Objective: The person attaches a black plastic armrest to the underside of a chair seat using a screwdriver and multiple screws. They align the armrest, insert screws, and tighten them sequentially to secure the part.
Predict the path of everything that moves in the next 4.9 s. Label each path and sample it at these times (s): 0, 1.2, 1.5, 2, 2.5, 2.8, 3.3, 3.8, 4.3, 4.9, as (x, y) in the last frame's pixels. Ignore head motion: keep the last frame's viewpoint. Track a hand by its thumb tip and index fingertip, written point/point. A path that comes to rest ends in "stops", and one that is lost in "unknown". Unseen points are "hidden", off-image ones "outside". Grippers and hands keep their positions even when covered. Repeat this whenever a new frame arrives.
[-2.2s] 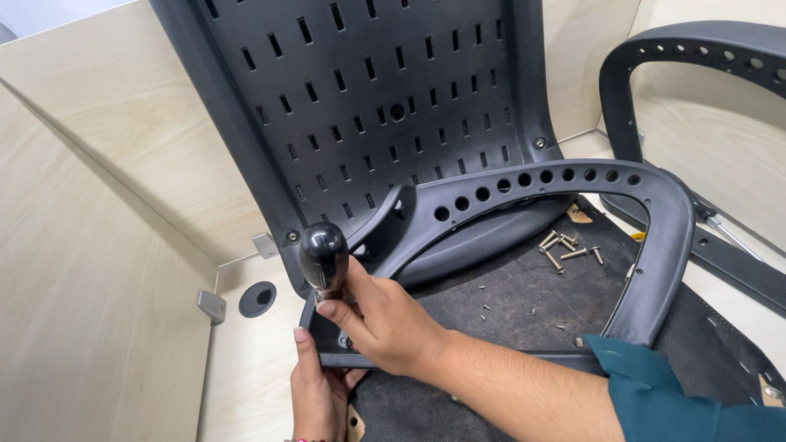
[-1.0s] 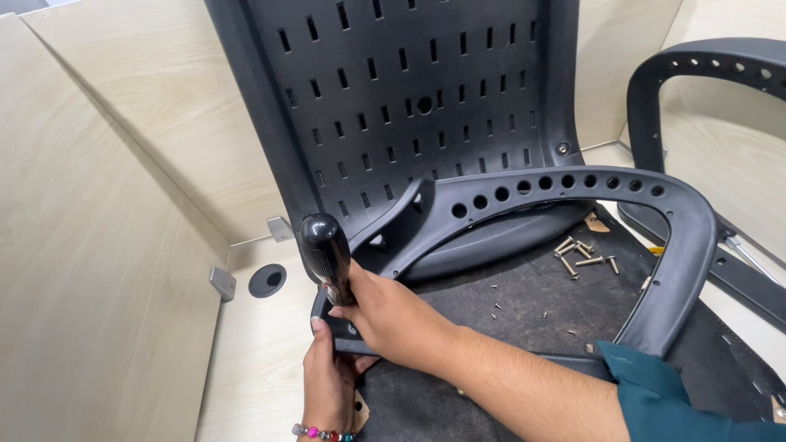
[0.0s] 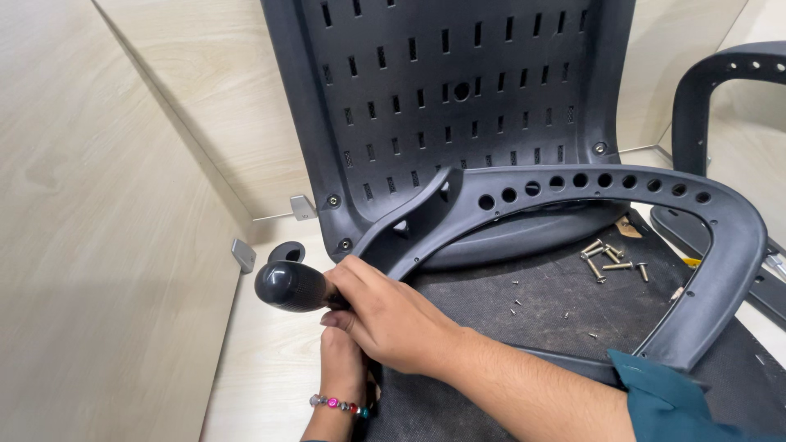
black-handled screwdriver: (313, 291) (326, 279) (351, 245) (322, 265) (329, 261) (319, 274) (329, 260) (315, 285) (343, 245) (417, 240)
left hand: (351, 305)/(371, 324) (349, 302)/(378, 309) (353, 304)/(379, 310) (350, 303)/(376, 316) (348, 301)/(377, 311) (344, 302)/(376, 308) (348, 304)/(376, 312) (351, 305)/(371, 315) (341, 308)/(364, 302) (373, 305)/(376, 315)
right hand: (324, 316)/(326, 290) (337, 303)/(339, 271) (330, 274)/(347, 249) (335, 299)/(333, 271) (321, 290)/(331, 257) (326, 307)/(330, 286) (333, 291)/(338, 269) (325, 317)/(325, 298) (344, 276)/(332, 270) (424, 262)/(427, 249)

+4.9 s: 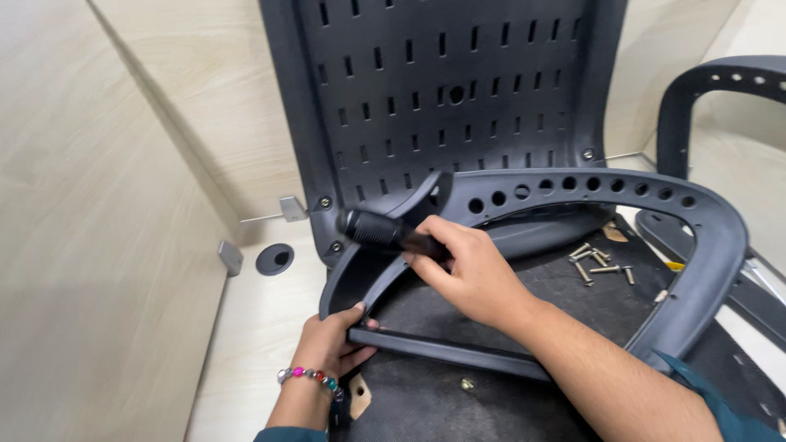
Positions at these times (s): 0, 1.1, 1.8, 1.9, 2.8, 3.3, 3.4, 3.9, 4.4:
black-handled screwdriver: (405, 239) (478, 308) (469, 315) (469, 315) (469, 315) (480, 313) (480, 308) (476, 223) (473, 200)
black plastic armrest with holes: (545, 196) (560, 189) (552, 194) (552, 194) (543, 197) (538, 193) stops
left hand: (359, 308)/(362, 318) (354, 311)/(356, 319) (330, 275)/(351, 307) (330, 274)/(351, 305) (342, 317)/(342, 323) (345, 336)/(334, 335) (346, 337)/(335, 334) (349, 331)/(342, 329) (317, 284)/(345, 293)
right hand: (412, 261)/(415, 248) (480, 326)/(478, 305) (463, 303)/(470, 288) (447, 293)/(450, 283) (477, 322)/(475, 290) (491, 333)/(493, 307) (485, 324)/(486, 301) (483, 244)/(476, 245) (471, 205)/(448, 214)

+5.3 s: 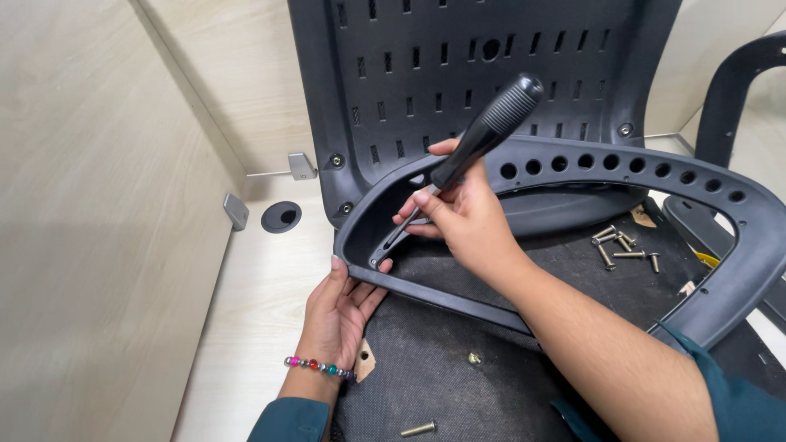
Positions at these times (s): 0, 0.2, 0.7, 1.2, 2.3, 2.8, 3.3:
black-handled screwdriver: (461, 160) (418, 162) (381, 173) (343, 193) (340, 201) (354, 198) (371, 196)
black plastic armrest with holes: (585, 173) (588, 174) (587, 176) (594, 167) (596, 159) stops
left hand: (334, 255)/(370, 256) (333, 256)/(369, 258) (336, 257)/(370, 256) (341, 254)/(375, 260) (350, 254)/(376, 254) stops
right hand: (419, 193)/(432, 150) (390, 212)/(393, 165) (369, 222)/(366, 187) (354, 232)/(360, 194) (347, 237)/(355, 212) (350, 236)/(363, 200) (362, 233)/(359, 202)

